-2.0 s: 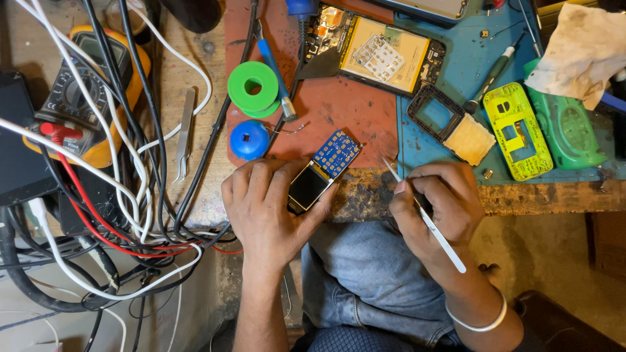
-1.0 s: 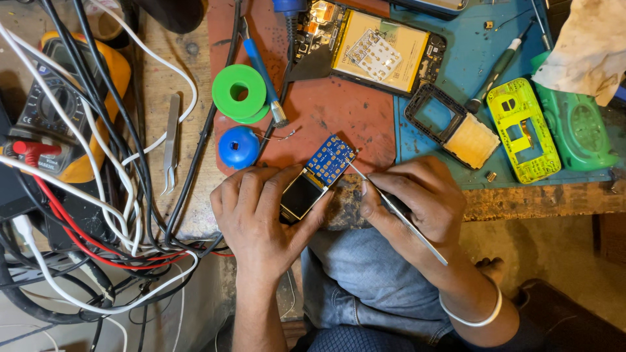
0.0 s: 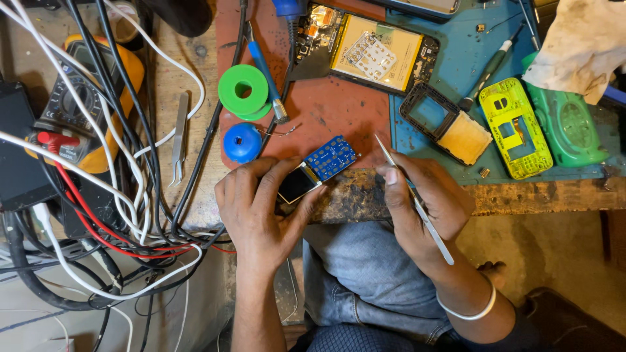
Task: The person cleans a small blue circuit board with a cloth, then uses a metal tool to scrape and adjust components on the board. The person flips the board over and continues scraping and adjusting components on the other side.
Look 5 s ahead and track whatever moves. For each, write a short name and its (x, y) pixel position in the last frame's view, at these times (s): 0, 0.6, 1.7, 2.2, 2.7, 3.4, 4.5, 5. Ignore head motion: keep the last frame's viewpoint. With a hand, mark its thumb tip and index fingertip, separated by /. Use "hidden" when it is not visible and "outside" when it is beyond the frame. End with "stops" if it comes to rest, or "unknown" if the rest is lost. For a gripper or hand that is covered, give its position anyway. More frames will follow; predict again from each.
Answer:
straight metal tweezers: (415, 199) (407, 210) (358, 160) (407, 141) (410, 168) (411, 168) (401, 161) (390, 164)
right hand: (391, 170)/(391, 150) (368, 184)/(385, 174) (367, 168)/(366, 141) (430, 164)/(439, 148) (426, 174)/(436, 167) (431, 177)/(441, 168) (415, 173)/(392, 151) (397, 183)/(395, 168)

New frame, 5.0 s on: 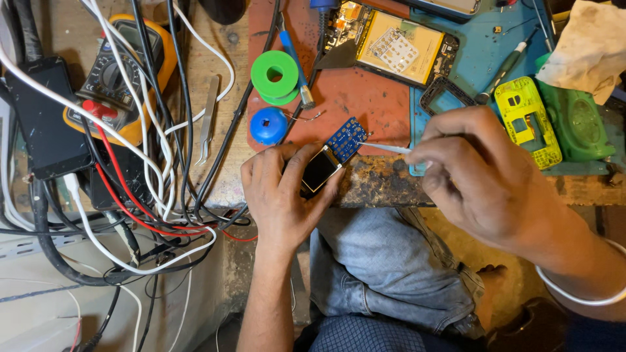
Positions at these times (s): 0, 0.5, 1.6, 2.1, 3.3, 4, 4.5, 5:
small blue phone circuit board with screen: (333, 156) (331, 156) (334, 157) (343, 174) (345, 139) (344, 137) (351, 133) (354, 131)
straight metal tweezers: (411, 152) (386, 129) (474, 155) (400, 161) (424, 175) (404, 172) (435, 183) (413, 192)
left hand: (337, 172)/(315, 143) (337, 174)/(312, 147) (340, 175)/(312, 147) (341, 194)/(329, 162) (346, 165)/(327, 147) (328, 157)/(330, 116) (373, 175)/(336, 128) (346, 176)/(320, 146)
right hand: (416, 170)/(417, 154) (382, 126)/(412, 96) (423, 139)/(417, 125) (372, 169)/(387, 151) (392, 150)/(394, 143) (382, 162)/(382, 137) (417, 172)/(414, 153) (386, 181)/(391, 165)

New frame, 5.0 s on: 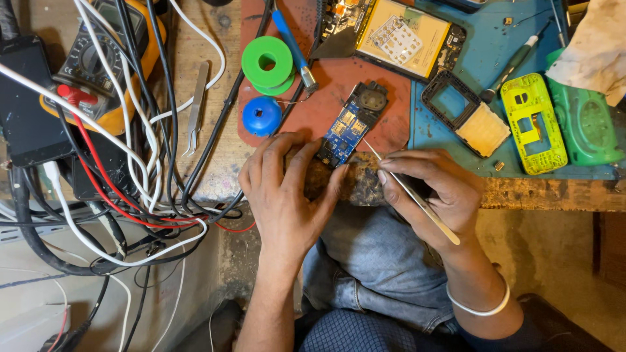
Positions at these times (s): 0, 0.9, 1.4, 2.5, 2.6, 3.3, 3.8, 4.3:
straight metal tweezers: (411, 192) (410, 192) (398, 188) (390, 179) stops
left hand: (342, 172)/(316, 140) (343, 157)/(319, 122) stops
right hand: (384, 178)/(390, 163) (378, 182)/(383, 165) (375, 176)/(373, 155) (370, 173)/(366, 150) (371, 171)/(369, 150) (370, 170)/(368, 152) (365, 169)/(366, 152) (366, 167)/(365, 147)

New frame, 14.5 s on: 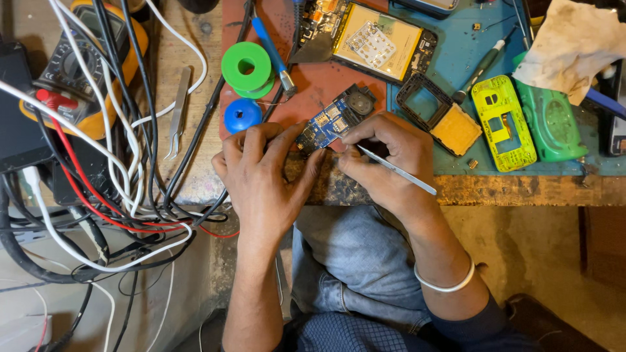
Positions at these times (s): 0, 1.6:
straight metal tweezers: (385, 163) (471, 185)
right hand: (342, 153)/(350, 143) (468, 149)/(427, 156)

